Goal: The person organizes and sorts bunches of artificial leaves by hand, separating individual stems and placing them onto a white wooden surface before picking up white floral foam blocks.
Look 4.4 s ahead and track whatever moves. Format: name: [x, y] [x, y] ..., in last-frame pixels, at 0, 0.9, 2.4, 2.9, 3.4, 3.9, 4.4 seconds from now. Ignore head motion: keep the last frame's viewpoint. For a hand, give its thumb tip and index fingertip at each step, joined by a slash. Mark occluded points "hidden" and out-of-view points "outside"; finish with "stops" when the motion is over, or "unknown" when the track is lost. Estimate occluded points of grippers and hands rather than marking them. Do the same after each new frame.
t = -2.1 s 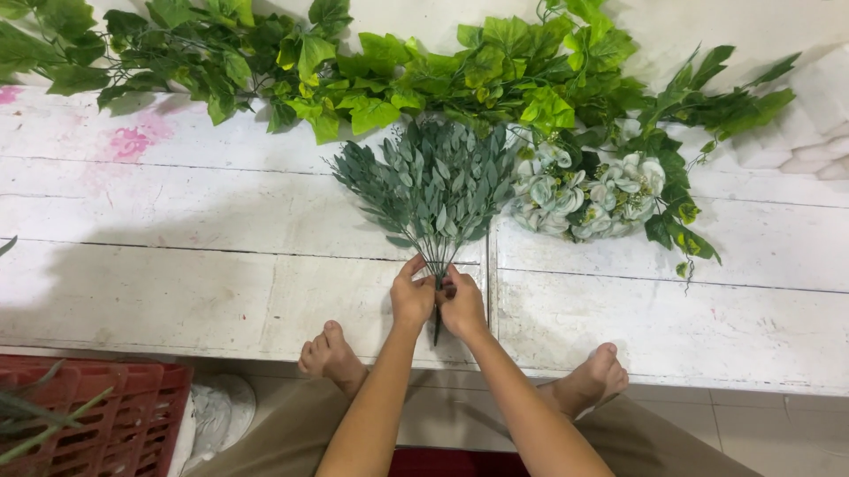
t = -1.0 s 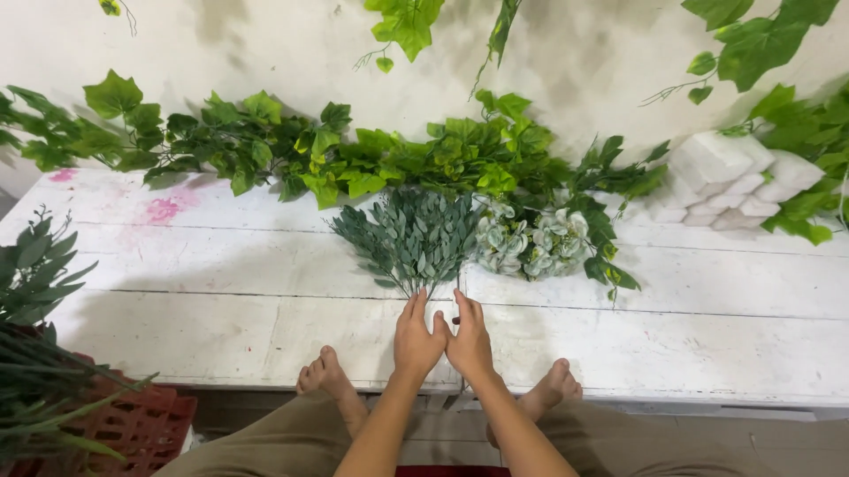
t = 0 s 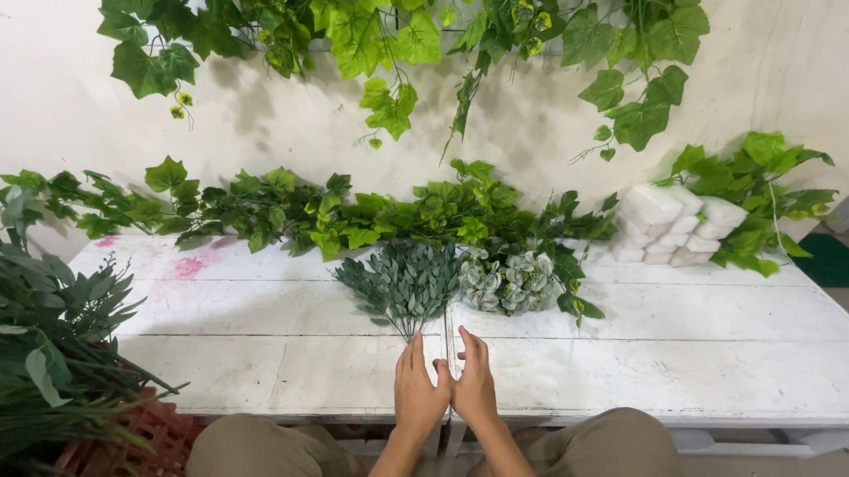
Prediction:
left hand: [440, 362]/[418, 334] [470, 322]/[443, 292] [508, 282]/[502, 251] [530, 284]/[528, 255] [538, 282]/[528, 254] [541, 284]/[525, 266] [541, 286]/[525, 268]
right hand: [439, 361]/[461, 329] [464, 318]/[487, 295] [533, 274]/[541, 253] [541, 277]/[538, 263] [567, 268]/[563, 261] [640, 212]/[679, 196] [636, 210]/[679, 202]

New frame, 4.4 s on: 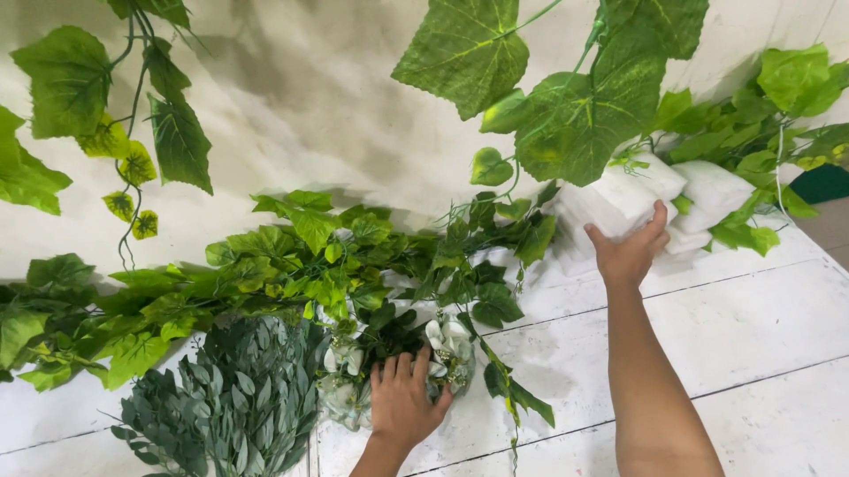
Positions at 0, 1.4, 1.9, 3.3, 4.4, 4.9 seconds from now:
white foam block: [614, 199] [421, 390] outside outside outside outside
white foam block: [594, 223] [394, 462] outside outside outside outside
left hand: [450, 386]/[425, 348] [363, 416]/[359, 376] outside outside outside outside
right hand: [588, 224]/[656, 204] [404, 442]/[460, 434] outside outside outside outside

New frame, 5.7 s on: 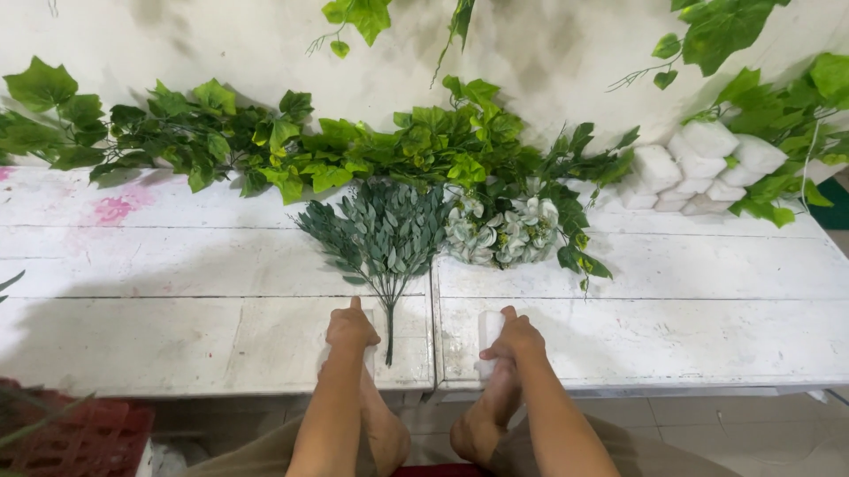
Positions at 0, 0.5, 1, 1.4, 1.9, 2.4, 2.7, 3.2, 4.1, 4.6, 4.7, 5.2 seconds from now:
white foam block: [350, 342] [339, 349] [341, 340] [348, 350] [355, 345] [363, 340] stops
left hand: [376, 339]/[357, 309] [379, 344]/[359, 323] [369, 347]/[359, 303] [391, 320]/[375, 309] [407, 305]/[378, 285] [396, 245]/[341, 200] [217, 267]/[138, 229] outside outside outside outside outside
right hand: [480, 357]/[505, 317] [479, 355]/[503, 320] [474, 362]/[503, 319] [484, 363]/[500, 325] [451, 319]/[482, 288] [382, 257]/[406, 202] [212, 279]/[231, 211] outside outside outside outside outside

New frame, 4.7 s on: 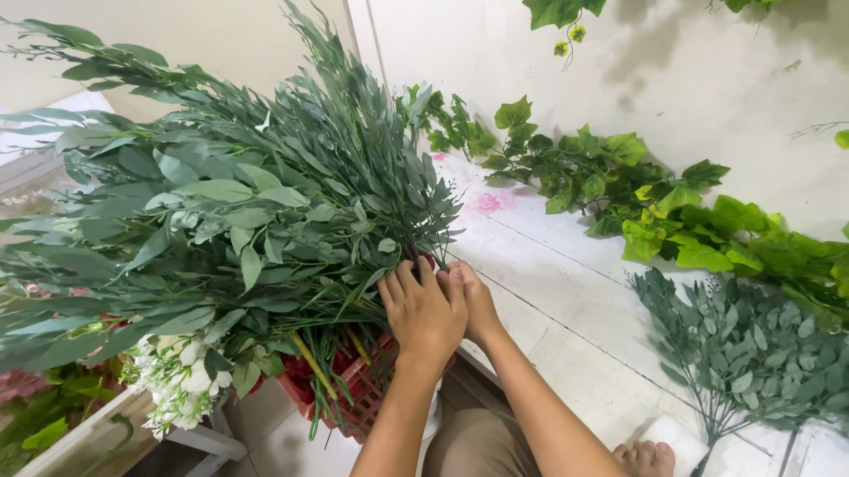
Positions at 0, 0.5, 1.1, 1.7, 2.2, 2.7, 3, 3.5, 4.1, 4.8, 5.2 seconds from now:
pale green artificial leaf spray: [405, 162] [423, 152] [563, 155] [578, 163] [754, 196] outside outside outside outside outside outside
left hand: [455, 272]/[422, 260] [453, 266]/[421, 256] [455, 262]/[417, 254] [484, 269]/[440, 257] [665, 277]/[596, 247] outside outside outside outside outside outside
right hand: [440, 273]/[442, 273] [455, 261]/[450, 261] [534, 256]/[528, 257] [577, 275]/[572, 275] [724, 336]/[709, 328] outside outside outside outside outside outside

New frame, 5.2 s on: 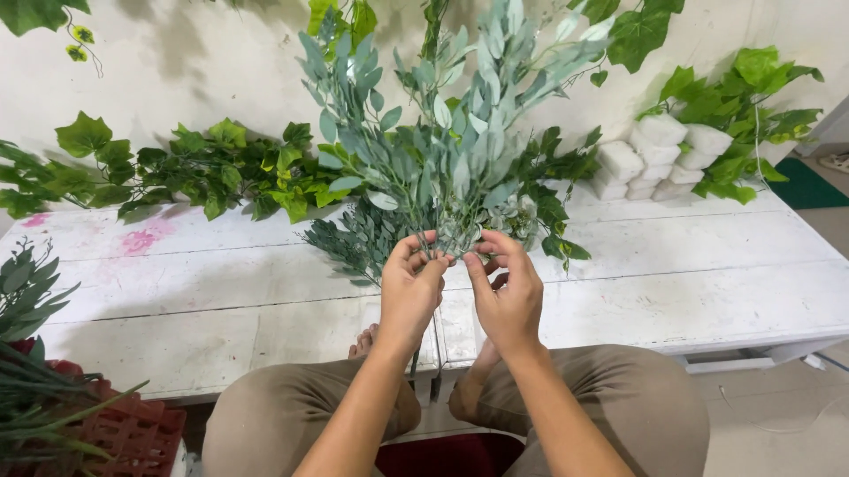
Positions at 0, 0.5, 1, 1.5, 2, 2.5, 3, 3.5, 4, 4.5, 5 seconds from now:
pale green artificial leaf spray: [438, 133] [443, 142] [474, 147] [458, 140] [474, 140] [469, 143] [462, 136] [515, 127] [515, 123] [529, 120] [443, 129]
left hand: [441, 262]/[436, 237] [443, 265]/[437, 238] [450, 268]/[449, 238] [443, 258]/[437, 228] [449, 262]/[445, 230] [447, 263]/[444, 230] [444, 259]/[440, 228] [457, 264]/[456, 233] [454, 258]/[454, 223] [451, 256]/[451, 222] [439, 255]/[431, 225]
right hand: [471, 253]/[484, 236] [480, 258]/[481, 239] [467, 258]/[470, 260] [482, 253]/[479, 257] [481, 246]/[474, 242] [481, 249]/[474, 244] [497, 242]/[485, 242] [473, 251]/[471, 257] [477, 250]/[471, 253] [492, 244]/[483, 249] [478, 248]/[474, 252]

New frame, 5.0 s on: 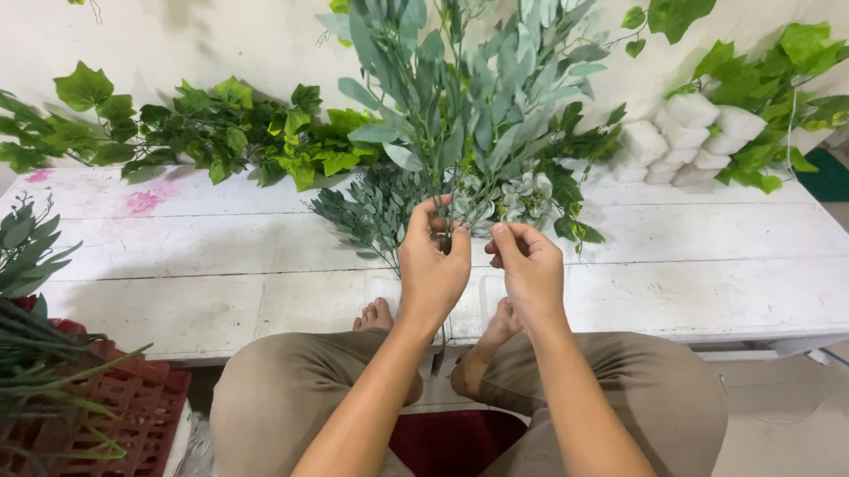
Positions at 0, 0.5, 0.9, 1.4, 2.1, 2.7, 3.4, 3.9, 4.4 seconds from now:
pale green artificial leaf spray: [467, 95] [461, 101] [430, 112] [432, 111] [426, 118] [441, 123] [448, 142] [434, 151] [395, 134]
left hand: [455, 232]/[448, 200] [459, 236]/[415, 185] [478, 235]/[481, 228] [475, 235]/[478, 234] [449, 237]/[457, 228] [449, 235]/[455, 229] [456, 242]/[461, 238] [467, 246]/[470, 245] [456, 239]/[459, 233]
right hand: [495, 227]/[490, 231] [491, 230]/[484, 233] [487, 232]/[480, 235] [487, 235]/[482, 234] [479, 235]/[476, 239] [473, 229]/[464, 223] [475, 235]/[478, 237] [484, 233]/[487, 238] [501, 222]/[499, 222]

